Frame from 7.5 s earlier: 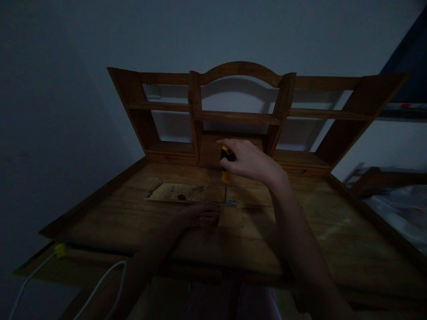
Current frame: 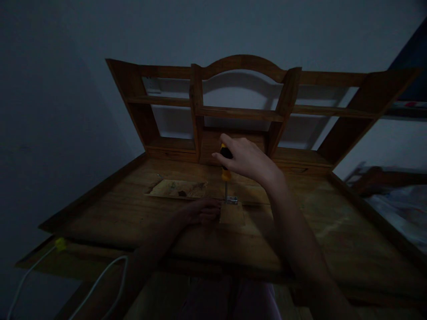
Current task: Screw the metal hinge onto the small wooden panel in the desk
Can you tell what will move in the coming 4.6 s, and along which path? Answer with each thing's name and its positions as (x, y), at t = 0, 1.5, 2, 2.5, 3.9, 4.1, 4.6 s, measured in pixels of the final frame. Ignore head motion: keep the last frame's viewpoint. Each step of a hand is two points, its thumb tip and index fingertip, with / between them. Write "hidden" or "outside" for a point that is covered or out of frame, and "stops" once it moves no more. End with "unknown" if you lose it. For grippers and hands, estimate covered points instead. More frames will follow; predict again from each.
right hand: (217, 155)/(220, 148) (221, 156)/(224, 152) (221, 156)/(225, 153) (225, 161)/(224, 152) (225, 156)/(218, 144) (222, 155)/(218, 147) (220, 159)/(219, 150)

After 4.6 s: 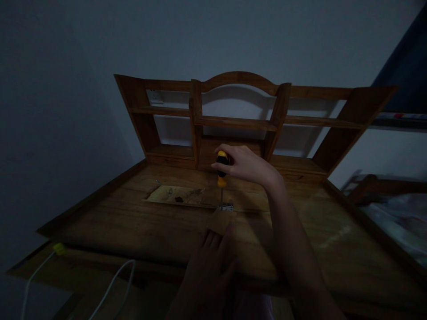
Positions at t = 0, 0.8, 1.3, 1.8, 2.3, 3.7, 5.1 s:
yellow and black screwdriver: (222, 179) (222, 179) (227, 171) (251, 154) (254, 154) (273, 152) (273, 152)
left hand: (237, 260)/(234, 224) (237, 260)/(235, 226) (222, 241)/(215, 218) (215, 217)/(223, 207) (219, 236)/(225, 217) (220, 206)/(218, 199) (219, 205)/(217, 202)
right hand: (215, 166)/(214, 157) (216, 167)/(212, 157) (223, 154)/(222, 146) (253, 134)/(253, 125) (256, 133)/(258, 125) (278, 130)/(279, 122) (276, 129)/(277, 122)

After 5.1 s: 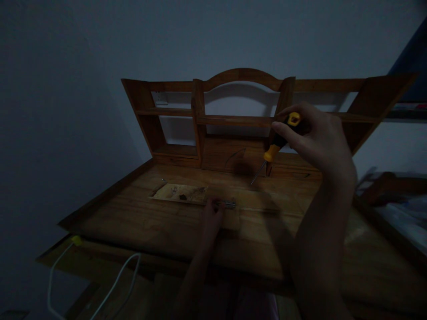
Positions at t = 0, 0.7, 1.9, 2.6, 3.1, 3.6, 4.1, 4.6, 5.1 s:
yellow and black screwdriver: (273, 149) (273, 150) (265, 155) (254, 159) (249, 160) (252, 160) (251, 161) (245, 170) (243, 171)
small metal screw: (163, 180) (163, 180) hidden hidden (203, 170) (234, 202) stops
right hand: (275, 125)/(277, 118) (278, 126)/(279, 118) (263, 133)/(266, 127) (248, 139)/(253, 135) (244, 143)/(247, 137) (246, 141)/(251, 137) (245, 142)/(250, 139) (242, 154)/(241, 147) (240, 156)/(239, 151)

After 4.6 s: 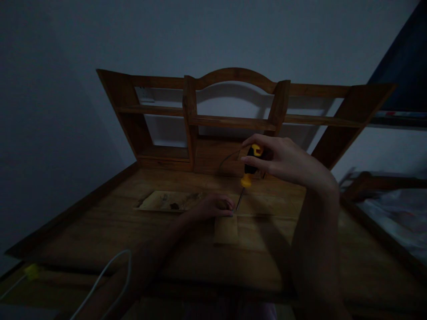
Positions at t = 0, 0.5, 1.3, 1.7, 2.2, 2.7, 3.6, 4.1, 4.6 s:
yellow and black screwdriver: (248, 177) (244, 178) (241, 181) (239, 180) (241, 180) (241, 180) (238, 185) stops
right hand: (244, 159)/(242, 152) (242, 162)/(240, 156) (240, 166)/(235, 162) (235, 166)/(233, 161) (236, 164)/(237, 161) (235, 163)/(240, 162) (235, 172)/(228, 167) (235, 170)/(224, 159) (241, 169)/(228, 157)

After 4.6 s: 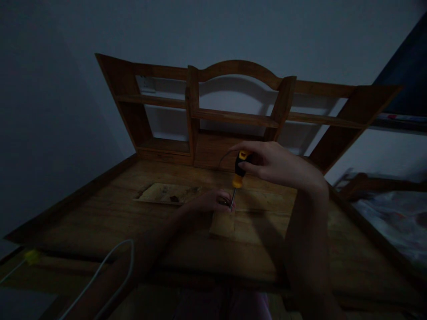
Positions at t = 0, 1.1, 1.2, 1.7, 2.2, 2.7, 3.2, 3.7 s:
right hand: (243, 164)/(230, 152) (234, 158)/(225, 153) (236, 157)/(226, 150) (234, 156)/(228, 151) (229, 155)/(230, 158) (233, 156)/(228, 154) (233, 157)/(228, 155) (231, 159)/(228, 153)

